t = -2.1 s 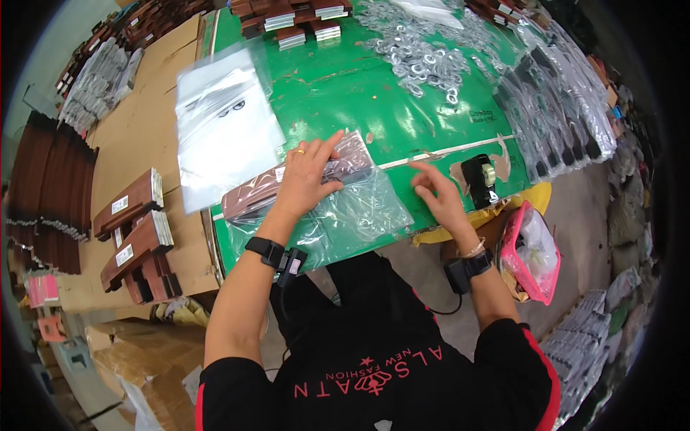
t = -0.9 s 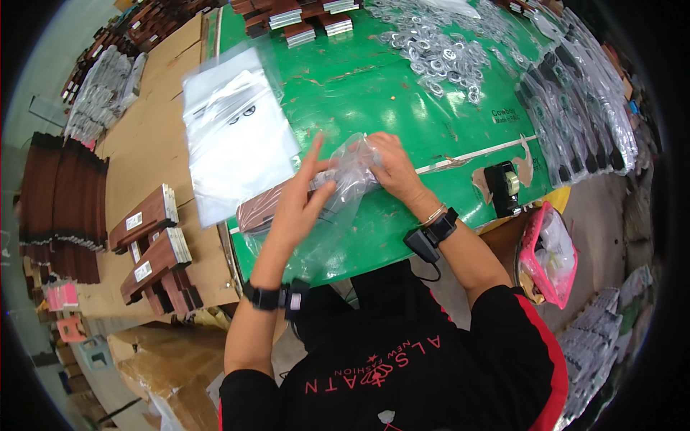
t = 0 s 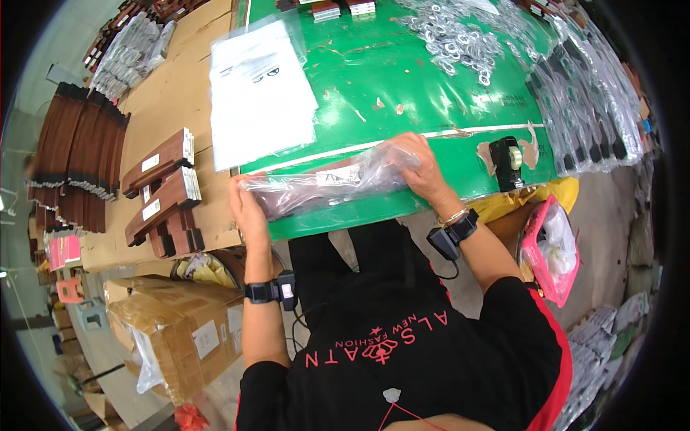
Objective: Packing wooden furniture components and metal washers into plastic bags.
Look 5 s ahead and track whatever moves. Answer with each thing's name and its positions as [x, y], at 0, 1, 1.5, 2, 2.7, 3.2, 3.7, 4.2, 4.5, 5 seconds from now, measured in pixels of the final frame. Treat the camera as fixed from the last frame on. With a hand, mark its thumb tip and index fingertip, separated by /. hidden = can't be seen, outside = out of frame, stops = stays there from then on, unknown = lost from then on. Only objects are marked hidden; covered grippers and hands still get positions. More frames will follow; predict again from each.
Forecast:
brown wooden pieces in clear plastic bag: [326, 184] [329, 182] [333, 178] [331, 178] [331, 173] [330, 177] [337, 180] [334, 177] [337, 160] [346, 169]
left hand: [240, 182]/[251, 179] [370, 174]/[345, 127] [379, 173]/[370, 156] [372, 190]/[372, 146] [341, 152]/[334, 154] [370, 148]/[363, 138] [367, 142]/[357, 150] [367, 140]/[358, 148] [374, 130]/[365, 135] [391, 159]/[383, 161]
right hand: [389, 164]/[384, 148] [384, 147]/[381, 144] [391, 149]/[383, 138] [387, 153]/[382, 141] [383, 150]/[391, 144] [382, 145]/[391, 145] [377, 133]/[387, 143] [380, 128]/[388, 135] [389, 123]/[396, 128] [411, 147]/[411, 146]

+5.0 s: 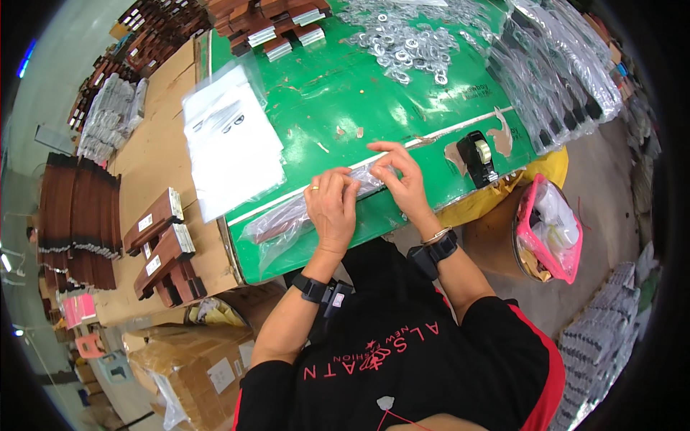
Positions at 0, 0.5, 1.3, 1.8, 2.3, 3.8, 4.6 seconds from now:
brown wooden pieces in clear plastic bag: [317, 203] [325, 210] [326, 206] [404, 175] [431, 170] [355, 209] [356, 200]
left hand: [357, 184]/[350, 188] [355, 185]/[368, 170] [352, 207]/[368, 178] [426, 176]/[439, 146] [451, 173]/[473, 149] [387, 197]/[412, 177] [385, 191]/[403, 173]
right hand: [374, 168]/[374, 166] [378, 161]/[369, 146] [412, 150]/[407, 137] [469, 170]/[488, 156] [495, 189]/[499, 181] [415, 169]/[419, 175] [411, 174]/[422, 169]

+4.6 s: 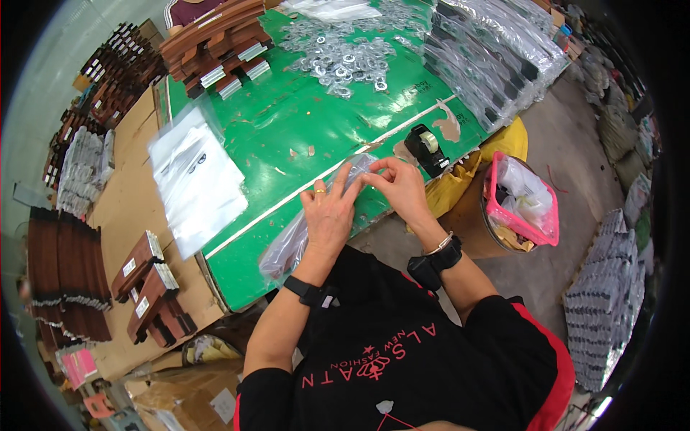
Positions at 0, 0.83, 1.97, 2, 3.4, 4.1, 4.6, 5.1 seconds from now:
brown wooden pieces in clear plastic bag: [318, 214] [311, 204] [284, 210] [283, 210] [300, 208] stops
left hand: [344, 200]/[357, 180] [340, 195]/[335, 169] [257, 245]/[247, 224] [251, 242]/[245, 221] [250, 234]/[261, 236] [321, 218]/[290, 171] [311, 227]/[287, 186] [300, 210]/[290, 202]
right hand: [364, 178]/[375, 173] [354, 180]/[354, 160] [339, 180]/[316, 152] [339, 180]/[316, 151] [317, 179]/[323, 175] [312, 182]/[315, 178] [311, 187]/[314, 185] [314, 183]/[314, 178]

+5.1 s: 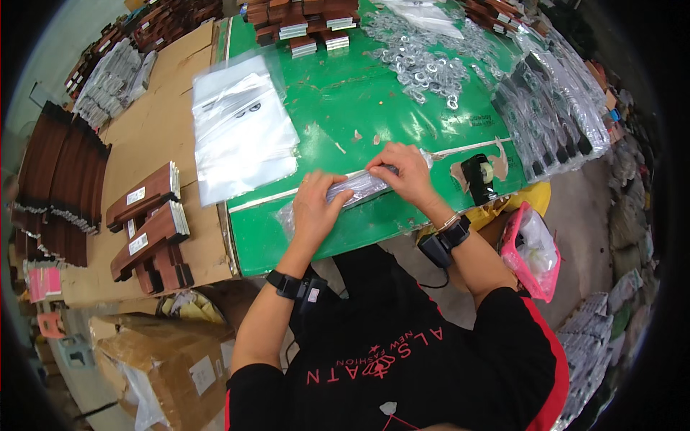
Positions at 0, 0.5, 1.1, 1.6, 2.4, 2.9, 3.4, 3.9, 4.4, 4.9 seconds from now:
brown wooden pieces in clear plastic bag: [355, 190] [354, 192] [355, 192] [355, 193] [357, 188] [342, 178] [363, 176] [360, 188] [354, 193] [352, 194]
left hand: [351, 194]/[342, 183] [351, 194]/[340, 189] [348, 189]/[339, 190] [345, 186]/[339, 185] [343, 215]/[347, 183] [326, 192]/[322, 165] [343, 205]/[349, 171] [348, 212]/[338, 176] [383, 195]/[376, 167] [381, 187]/[380, 156]
right hand: [372, 172]/[373, 168] [375, 176]/[377, 173] [371, 173]/[375, 170] [372, 173]/[375, 170] [364, 172]/[366, 168] [490, 189]/[490, 180] [432, 178]/[437, 161] [397, 174]/[388, 161] [395, 175]/[397, 170] [390, 175]/[391, 170]

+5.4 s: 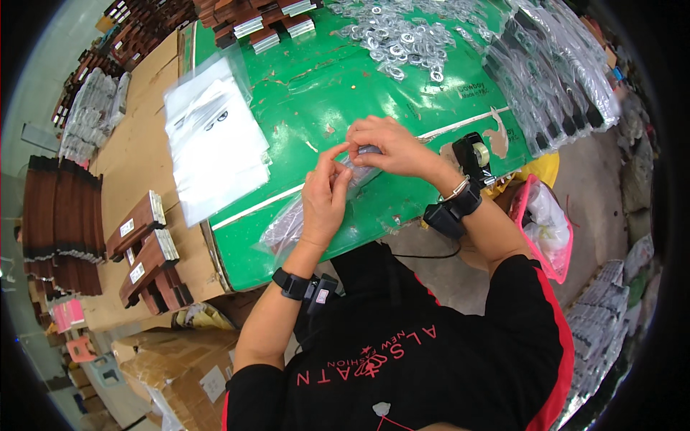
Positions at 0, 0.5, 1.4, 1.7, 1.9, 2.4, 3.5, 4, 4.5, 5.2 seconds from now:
brown wooden pieces in clear plastic bag: [323, 196] [321, 196] [316, 193] [316, 201] [316, 201] [312, 203] [311, 200] [316, 194] [312, 193] [331, 172]
left hand: [349, 173]/[348, 150] [345, 169]/[341, 151] [345, 168]/[335, 148] [313, 252]/[283, 225] [288, 251]/[280, 249] [303, 255]/[274, 240] [256, 227]/[263, 226] [254, 217]/[262, 219] [261, 215]/[266, 208] [259, 218]/[261, 207]
right hand: [357, 165]/[357, 159] [359, 164]/[357, 156] [346, 179]/[334, 154] [340, 181]/[341, 168] [348, 180]/[348, 169] [349, 176]/[351, 166] [348, 167]/[353, 160] [346, 166]/[346, 158] [344, 163]/[344, 155] [308, 254]/[295, 247]

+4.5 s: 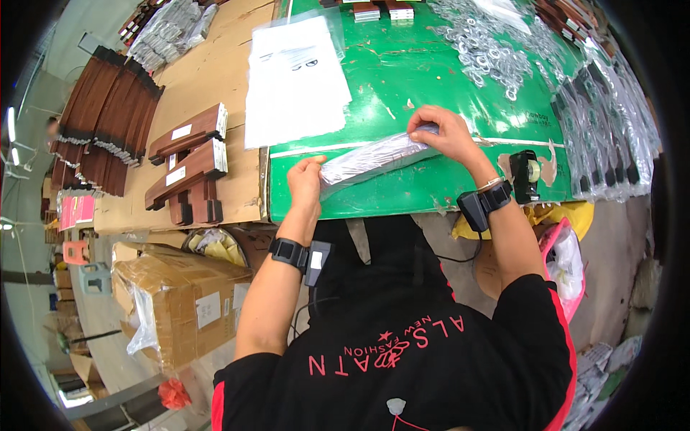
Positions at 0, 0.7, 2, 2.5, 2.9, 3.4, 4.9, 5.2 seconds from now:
brown wooden pieces in clear plastic bag: [375, 156] [396, 145] [395, 143] [389, 145] [392, 145] [391, 145] [415, 167] [423, 177]
left hand: [318, 162]/[326, 158] [315, 165]/[320, 155] [313, 164]/[315, 155] [315, 160]/[307, 162] [316, 163]/[279, 144] [330, 181]/[322, 167] [354, 209]/[362, 210] [367, 220]/[375, 194]
right hand: [413, 138]/[415, 131] [357, 206]/[349, 194] [342, 192]/[330, 172] [336, 189]/[330, 173] [336, 190]/[330, 173] [339, 190]/[331, 173] [379, 224]/[361, 207] [392, 231]/[376, 214]

